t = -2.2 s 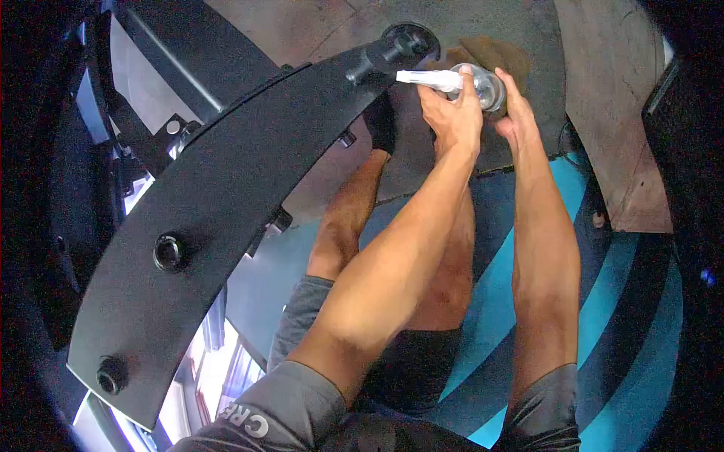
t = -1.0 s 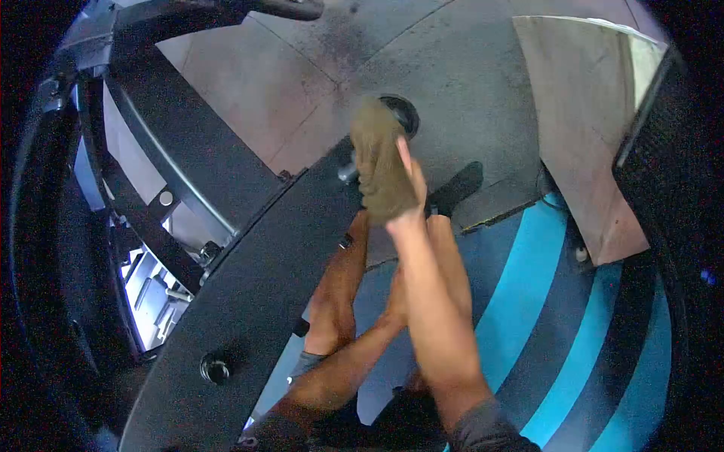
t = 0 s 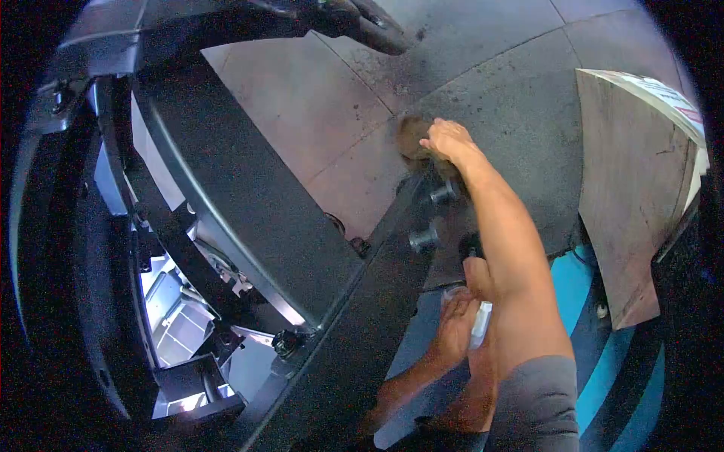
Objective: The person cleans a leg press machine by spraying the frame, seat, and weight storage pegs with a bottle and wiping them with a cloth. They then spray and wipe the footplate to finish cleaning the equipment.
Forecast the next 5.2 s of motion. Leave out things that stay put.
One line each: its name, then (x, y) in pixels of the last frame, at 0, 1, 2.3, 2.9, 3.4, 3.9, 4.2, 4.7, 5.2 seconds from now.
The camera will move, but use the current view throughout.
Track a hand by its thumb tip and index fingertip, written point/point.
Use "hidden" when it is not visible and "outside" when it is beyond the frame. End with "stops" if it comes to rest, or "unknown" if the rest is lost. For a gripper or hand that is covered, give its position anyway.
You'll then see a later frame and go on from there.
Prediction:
clear spray bottle with white trigger: (469, 311) (461, 318) (439, 313) (492, 324) (460, 312) (462, 318) (460, 320) (456, 324) (443, 315)
brown cleaning cloth: (416, 144) (456, 212) (462, 216) (392, 191) (401, 170) (366, 195) (378, 307) (545, 304) (458, 130)
left hand: (476, 316)/(476, 294) (468, 324)/(473, 306) (464, 329)/(469, 315) (473, 335)/(476, 317) (476, 322)/(485, 307) (478, 327)/(487, 311) (479, 328)/(488, 313) (471, 335)/(480, 320) (458, 338)/(473, 321)
right hand: (421, 142)/(433, 136) (490, 244)/(477, 239) (452, 246)/(450, 253) (372, 254)/(368, 238) (400, 173)/(415, 169) (384, 206)/(402, 212) (368, 365)/(352, 340) (590, 328)/(573, 298) (450, 130)/(441, 139)

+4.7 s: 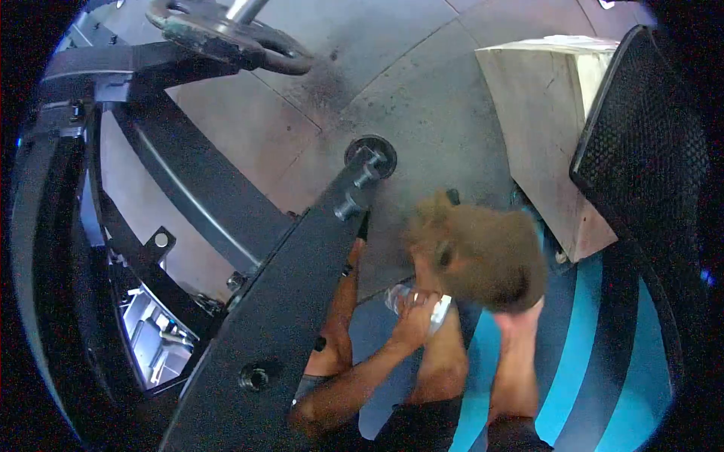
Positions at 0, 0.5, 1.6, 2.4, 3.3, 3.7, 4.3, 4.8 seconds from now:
clear spray bottle with white trigger: (413, 304) (399, 299) (413, 366) outside (403, 356) (410, 371) (415, 370) (420, 371)
brown cleaning cloth: (481, 254) (377, 131) (535, 293) hidden (102, 71) (105, 97) (113, 37) (223, 50)
left hand: (430, 311)/(435, 296) (419, 317)/(429, 299) (424, 371)/(432, 354) outside (417, 357)/(403, 333) (431, 361)/(412, 335) (430, 357)/(418, 337) (434, 351)/(421, 326)
right hand: (534, 263)/(508, 243) (369, 132)/(364, 142) (517, 335)/(546, 316) unknown

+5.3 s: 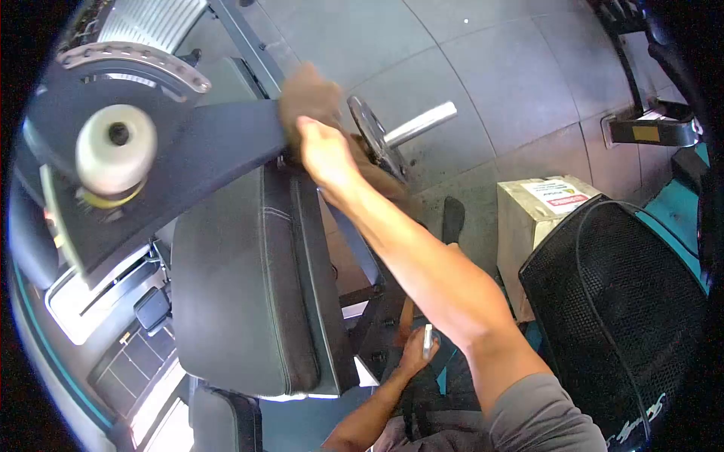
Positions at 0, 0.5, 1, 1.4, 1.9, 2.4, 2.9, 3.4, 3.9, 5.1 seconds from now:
clear spray bottle with white trigger: (430, 340) (440, 363) outside hidden hidden hidden hidden hidden hidden hidden
brown cleaning cloth: (315, 111) (420, 206) hidden hidden hidden hidden hidden hidden hidden (118, 40)
left hand: (436, 341)/(431, 327) (447, 368)/(441, 347) unknown
right hand: (303, 118)/(291, 125) (581, 153)/(453, 101) unknown

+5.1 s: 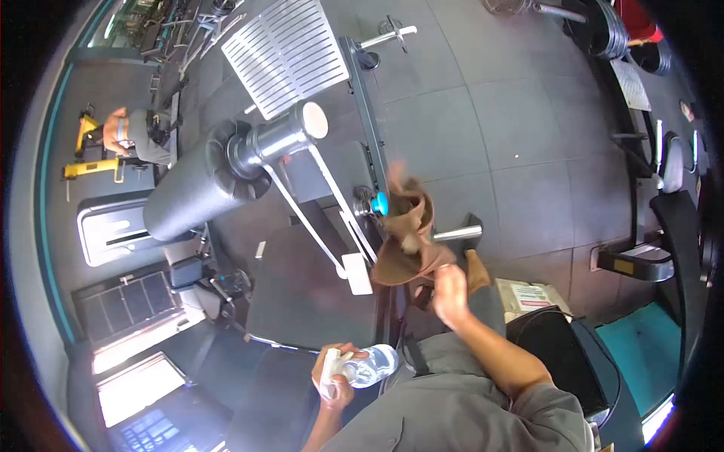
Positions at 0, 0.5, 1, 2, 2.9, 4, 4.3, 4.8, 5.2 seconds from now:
clear spray bottle with white trigger: (364, 366) (379, 360) (377, 368) (305, 402) (296, 394) (304, 395) (310, 385) (325, 375) (330, 369)
brown cleaning cloth: (407, 237) (346, 137) (360, 170) (296, 203) (144, 176) (404, 276) (286, 114) (317, 221) (337, 239)
left hand: (339, 377)/(350, 349) (352, 373)/(356, 344) (348, 376)/(359, 347) (290, 404)/(310, 382) (285, 397)/(304, 378) (289, 397)/(308, 374) (290, 389)/(310, 366) (297, 382)/(320, 355) (294, 373)/(318, 345)
right hand: (432, 267)/(423, 256) (327, 195)/(333, 180) (344, 237)/(348, 205) (323, 250)/(323, 237) (153, 212)/(160, 155) (445, 386)/(428, 188) (292, 131)/(278, 87) (336, 281)/(313, 255) (348, 301)/(330, 276)

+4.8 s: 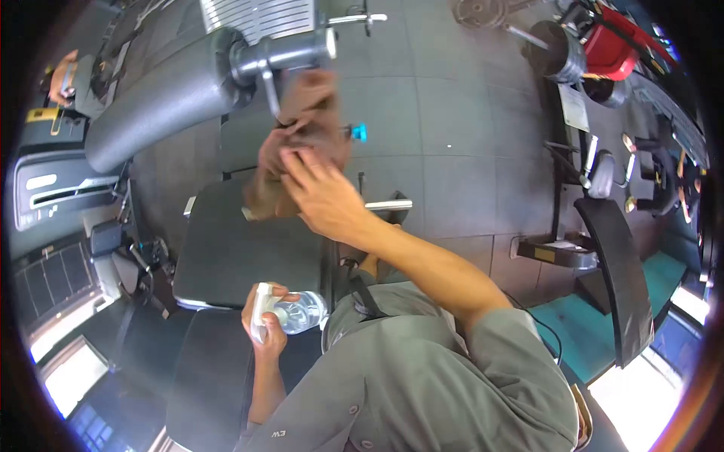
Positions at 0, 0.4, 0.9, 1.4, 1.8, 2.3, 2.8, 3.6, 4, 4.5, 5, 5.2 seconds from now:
clear spray bottle with white trigger: (294, 312) (293, 311) (268, 316) (270, 318) (307, 298) (376, 256) (367, 257) (366, 261) (381, 270) (372, 301) (460, 212) (536, 150)
brown cleaning cloth: (296, 141) (310, 164) (374, 73) (346, 225) (392, 161) (393, 199) (349, 170) (341, 159) (353, 192) (522, 181) (574, 144) (568, 98)
left hand: (266, 318)/(283, 293) (255, 314)/(274, 285) (233, 326)/(250, 294) (234, 323)/(252, 298) (278, 299)/(281, 285) (377, 247)/(365, 265) (369, 249)/(364, 266) (371, 256)/(364, 271) (387, 265)/(377, 272) (397, 306)/(387, 283) (486, 217)/(471, 197) (561, 153)/(538, 143)
right hand: (303, 208)/(287, 174) (309, 235)/(298, 201) outside (361, 263)/(359, 241) (395, 186)/(381, 187) (398, 202)/(377, 210) (354, 174)/(347, 176) (351, 183)/(333, 192) (364, 209)/(354, 220) (532, 181)/(524, 178) (603, 120)/(592, 113) (578, 120)/(578, 113)

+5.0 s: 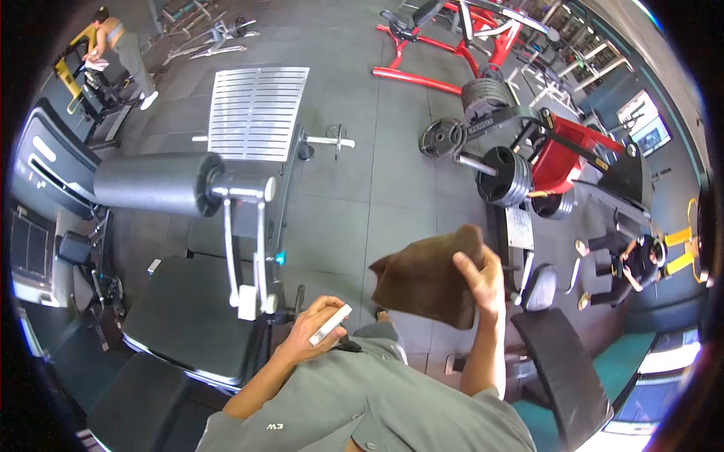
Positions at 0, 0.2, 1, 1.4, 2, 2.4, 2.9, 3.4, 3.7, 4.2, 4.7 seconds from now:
clear spray bottle with white trigger: (330, 324) (402, 283) (431, 199) (347, 128) (300, 145) (346, 149) (367, 166) (360, 174) (325, 170) (339, 172) (329, 175)
brown cleaning cloth: (430, 278) (451, 236) (441, 157) (364, 110) (184, 105) (133, 175) (191, 160) (163, 158) (148, 215) (96, 190) (154, 155)
left hand: (348, 330)/(343, 316) (423, 285)/(411, 277) (421, 172)/(440, 167) (358, 98)/(367, 107) (270, 152)/(277, 159) (337, 147)/(334, 165) (354, 168)/(350, 179) (348, 184)/(350, 194) (314, 181)/(317, 192) (330, 188)/(333, 196) (316, 191)/(319, 201)
right hand: (458, 255)/(457, 249) (455, 254)/(461, 247) (429, 134)/(423, 124) (375, 120)/(365, 118) (205, 109)/(187, 108) (122, 184)/(118, 185) (209, 165)/(180, 160) (176, 162)/(150, 162) (165, 214)/(161, 221) (97, 188)/(93, 187) (166, 159)/(139, 151)

